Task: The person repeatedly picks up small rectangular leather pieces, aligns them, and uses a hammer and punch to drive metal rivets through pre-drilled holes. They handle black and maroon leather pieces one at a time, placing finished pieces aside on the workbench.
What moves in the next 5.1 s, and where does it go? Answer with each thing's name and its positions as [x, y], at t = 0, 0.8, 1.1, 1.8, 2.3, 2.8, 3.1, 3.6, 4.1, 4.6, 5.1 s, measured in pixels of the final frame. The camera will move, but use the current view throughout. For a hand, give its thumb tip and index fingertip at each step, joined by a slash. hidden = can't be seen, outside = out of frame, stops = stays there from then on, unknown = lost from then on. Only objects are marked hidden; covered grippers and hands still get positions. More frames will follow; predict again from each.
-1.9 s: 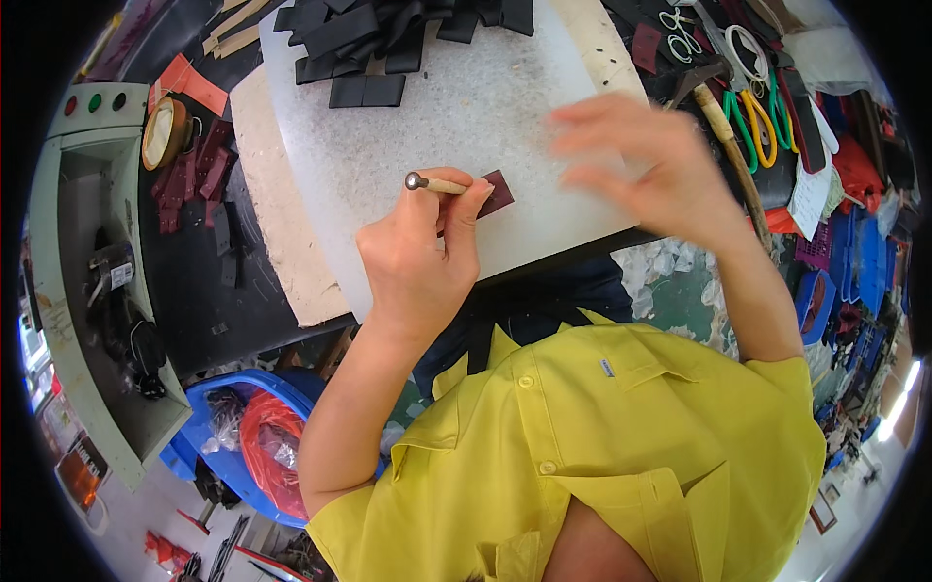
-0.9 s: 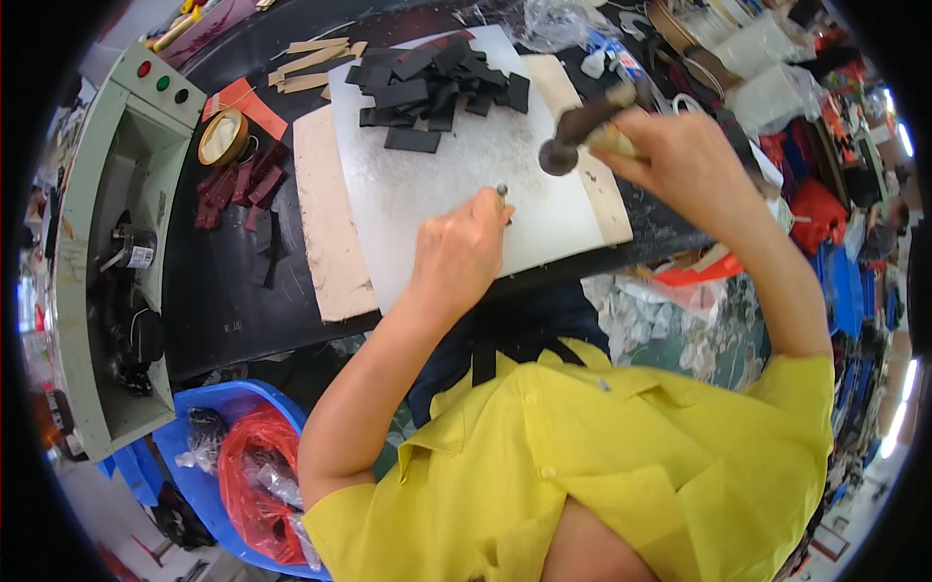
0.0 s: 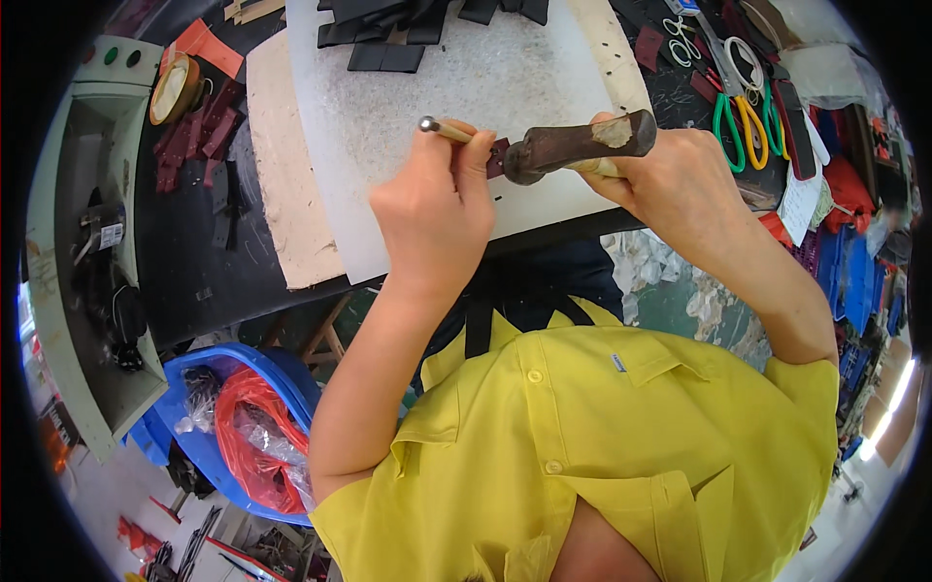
wooden-handled hammer: [594, 162] [595, 144] [583, 156] [578, 158] [586, 34] [544, 146] [551, 151] outside [711, 98] [715, 112] [715, 112]
tape-wrapped metal punch: [454, 134] [497, 123] [407, 137] [411, 166] [464, 142] [393, 148] [401, 147] [453, 130] [455, 143] [435, 187] [220, 192]
maroon template with holes: [495, 157] [479, 164] [473, 167] [473, 167] [479, 162] [462, 172] [462, 172] [478, 164] [484, 166] [464, 174] [522, 95]
black rectangular piece: hidden hidden hidden hidden hidden hidden hidden hidden hidden [468, 188] [242, 160]
left hand: [483, 136]/[467, 145] [497, 139]/[489, 142] [436, 135]/[433, 139] [435, 167]/[422, 167] [463, 162]/[445, 171] [420, 146]/[408, 156] [424, 149]/[414, 156] [459, 150]/[442, 156] [460, 160]/[448, 155] [465, 194]/[446, 154] [265, 170]/[240, 156]
right hand: [586, 172]/[600, 140] [586, 156]/[611, 132] [585, 160]/[604, 140] [586, 160]/[603, 141] [576, 79]/[602, 47] [551, 160]/[569, 135] [554, 163]/[573, 138] outside [679, 87]/[686, 75] [496, 178]/[490, 161] [577, 26]/outside

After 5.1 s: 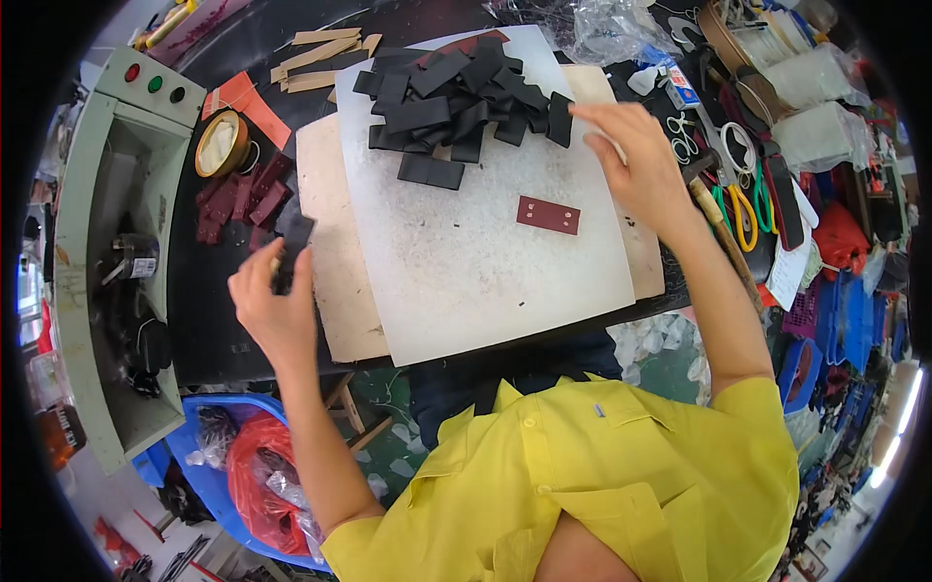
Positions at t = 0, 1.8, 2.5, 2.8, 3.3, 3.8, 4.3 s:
tape-wrapped metal punch: [275, 268] [461, 330] stops
maroon template with holes: [548, 215] [548, 215] [548, 215] [541, 214] [508, 289] stops
black rectangular piece: [296, 240] [272, 213] stops
black rectangular piece: [559, 119] [508, 288] [504, 290] [505, 287] hidden hidden hidden
left hand: [317, 254]/[295, 238] [474, 318]/[487, 301] [469, 320]/[485, 304] [471, 321]/[486, 303] [475, 316]/[486, 302] stops
right hand: [591, 143]/[575, 115] [536, 273]/[535, 238] [537, 304]/[533, 282] [560, 240]/[563, 225] [533, 278]/[531, 271] [526, 280]/[528, 274] [540, 248]/[551, 221]

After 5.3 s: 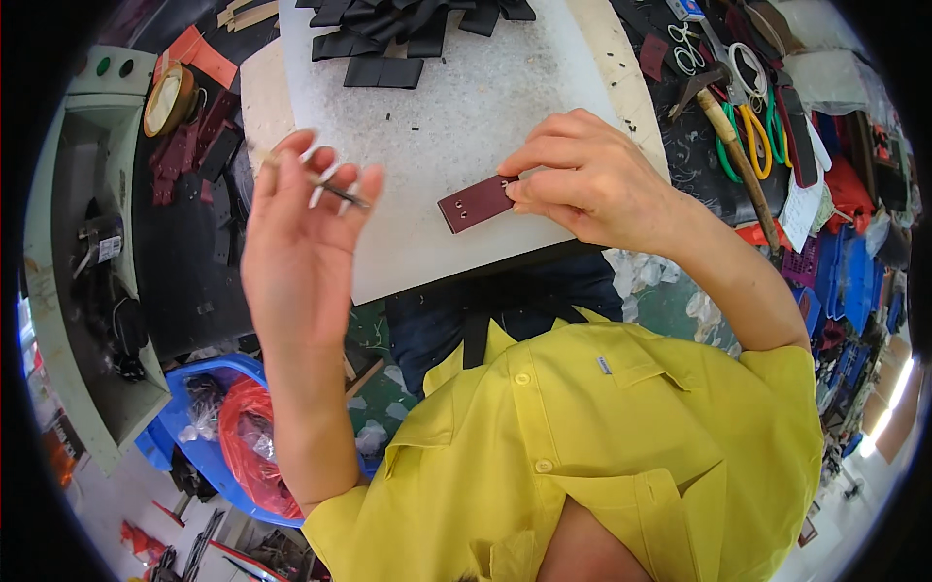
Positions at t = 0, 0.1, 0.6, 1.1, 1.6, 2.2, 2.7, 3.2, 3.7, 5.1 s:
wooden-handled hammer: [719, 122] [719, 122] [719, 122] [715, 111] [734, 104] [673, 120] [607, 193] [656, 115] [621, 165] [749, 48]
tape-wrapped metal punch: [316, 183] [386, 142] [443, 166] [463, 184] [491, 181] [510, 164] [439, 166] [489, 162] [496, 149] [462, 200]
maroon template with holes: [479, 204] [478, 205] [486, 205] [501, 194] [514, 192] [499, 196] [486, 199] [510, 195] [517, 188] [486, 198]
left hand: [278, 151]/[311, 134] [404, 135]/[412, 124] [468, 168]/[466, 166] [497, 183]/[472, 195] [508, 182]/[490, 195] [513, 184]/[494, 192] [466, 161]/[458, 170] [508, 170]/[488, 183] [503, 166]/[491, 167] [461, 207]/[450, 216]
right hand: [526, 210]/[527, 197] [524, 211]/[525, 197] [523, 210]/[529, 194] [672, 107]/[675, 94] [714, 115]/[733, 102] [653, 160]/[699, 139] [592, 209]/[633, 189] [631, 144]/[675, 128] [611, 184]/[656, 161] [744, 123]/[727, 110]

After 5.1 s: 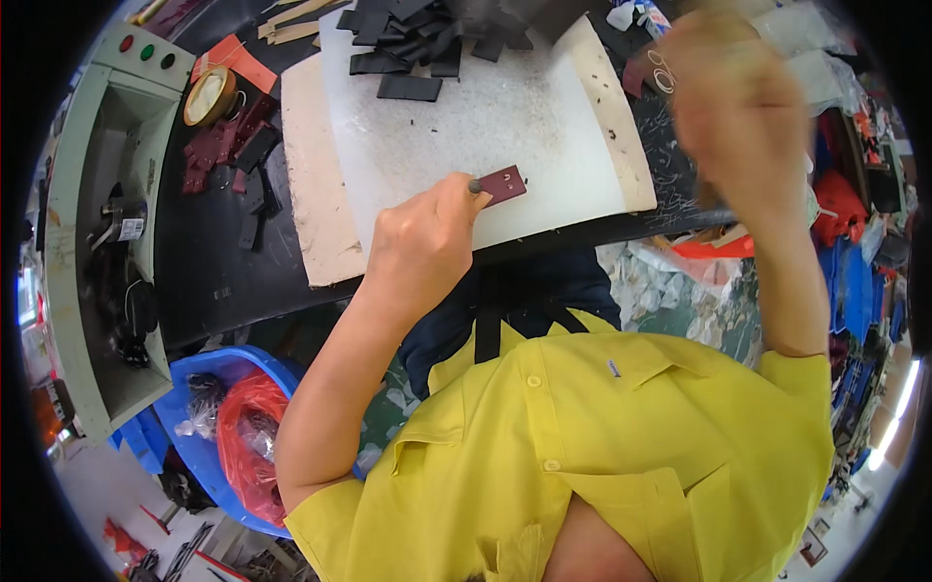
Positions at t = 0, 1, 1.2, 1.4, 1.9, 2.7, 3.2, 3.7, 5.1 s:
wooden-handled hammer: [670, 36] [553, 179] [555, 177] [578, 122] [697, 80] [691, 132] stops
tape-wrapped metal punch: [476, 189] [423, 168] [438, 167] [453, 167] [489, 167] [452, 203] [448, 224] [238, 135] [432, 252]
maroon template with holes: [497, 188] [478, 195] [478, 195] [491, 190] [506, 182] [469, 203] [477, 197] [540, 122] [540, 122]
black rectangular piece: hidden hidden hidden hidden hidden hidden [469, 210] [257, 127] hidden
black rectangular piece: hidden hidden hidden hidden hidden hidden hidden [499, 4] [498, 193]
left hand: [475, 196]/[466, 201] [447, 172]/[437, 180] [455, 178]/[445, 181] [462, 180]/[453, 184] [482, 182]/[467, 184] [477, 224]/[461, 167] [466, 227]/[459, 176] [277, 119]/[261, 106] [465, 227]/[439, 171]
right hand: [666, 80]/[665, 83] [561, 194]/[584, 172] [562, 192]/[583, 171] [570, 141]/[599, 118] [677, 90]/[700, 85] [487, 208]/[481, 194] [511, 215]/[488, 196] [511, 15]/outside [530, 174]/[528, 178]

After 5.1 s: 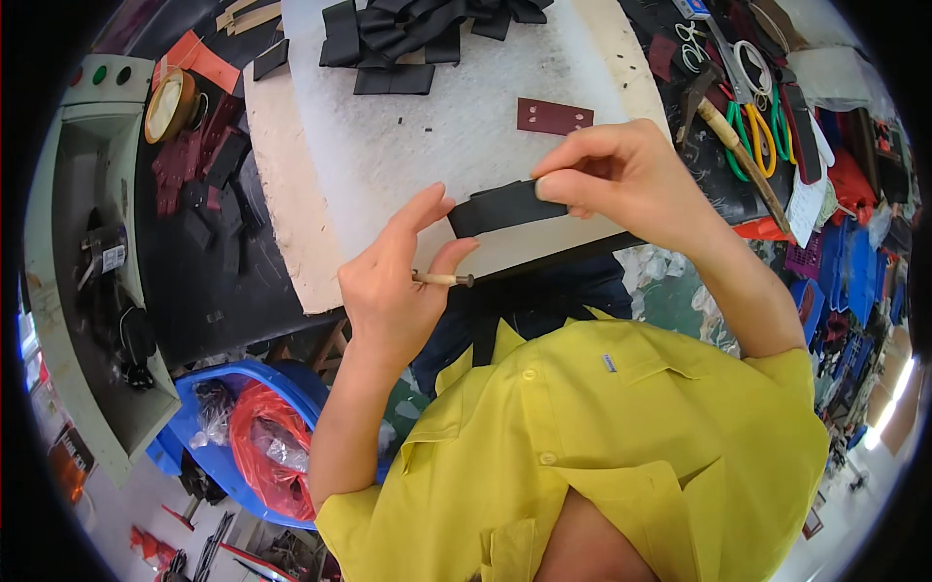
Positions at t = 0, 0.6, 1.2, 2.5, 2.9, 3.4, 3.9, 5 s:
tape-wrapped metal punch: [434, 278] [430, 288] [438, 289] [441, 284] [442, 285] [441, 283] [312, 198] [459, 190]
maroon template with holes: [555, 118] [555, 118] [555, 118] [487, 210] [486, 208] [486, 210] [484, 213] [504, 209]
left hand: [469, 242]/[434, 184] [464, 244]/[445, 203] [459, 244]/[460, 224] [461, 245]/[465, 221] [461, 242]/[462, 222] [458, 243]/[459, 224] [284, 174]/[317, 149] [499, 192]/[475, 204]
right hand: [545, 187]/[542, 187] [509, 200]/[511, 192] [534, 219]/[504, 163] [507, 198]/[509, 188] [513, 188]/[518, 167] [536, 214]/[542, 203] [539, 212]/[543, 206] [712, 113]/[723, 101]

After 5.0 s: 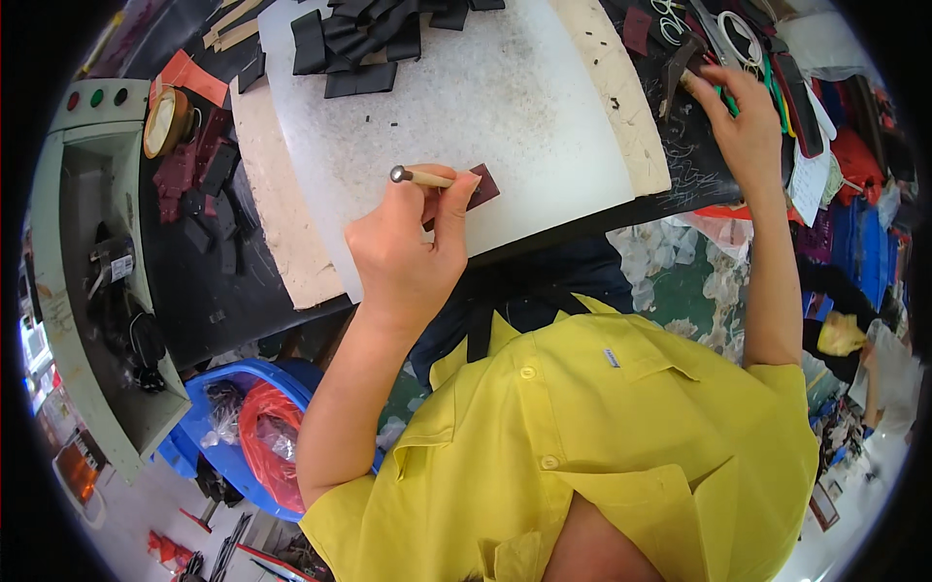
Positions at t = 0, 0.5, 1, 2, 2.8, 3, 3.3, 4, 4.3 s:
wooden-handled hammer: [699, 90] [672, 100] [623, 132] [777, 31] [551, 176] [556, 178] [557, 179] [515, 42] [542, 116]
tape-wrapped metal punch: [427, 179] [466, 170] [473, 162] [458, 150] [386, 179] [364, 209] [374, 202] [424, 172] [429, 183]
maroon template with holes: [472, 194] [487, 184] [491, 185] [484, 189] [455, 198] [455, 198] [455, 198] [460, 186] [463, 194]
left hand: [467, 178]/[442, 191] [478, 177]/[459, 193] [484, 173]/[465, 182] [478, 158]/[453, 175] [416, 177]/[409, 181] [390, 198]/[385, 200] [402, 196]/[394, 198] [439, 182]/[418, 199] [437, 196]/[420, 207]
right hand: [697, 85]/[707, 71] [651, 123]/[674, 91] [603, 154]/[641, 130] [592, 86]/[642, 56] [559, 186]/[585, 159] [568, 183]/[588, 160] [572, 184]/[590, 163] [527, 89]/[556, 53] [529, 152]/[567, 120]

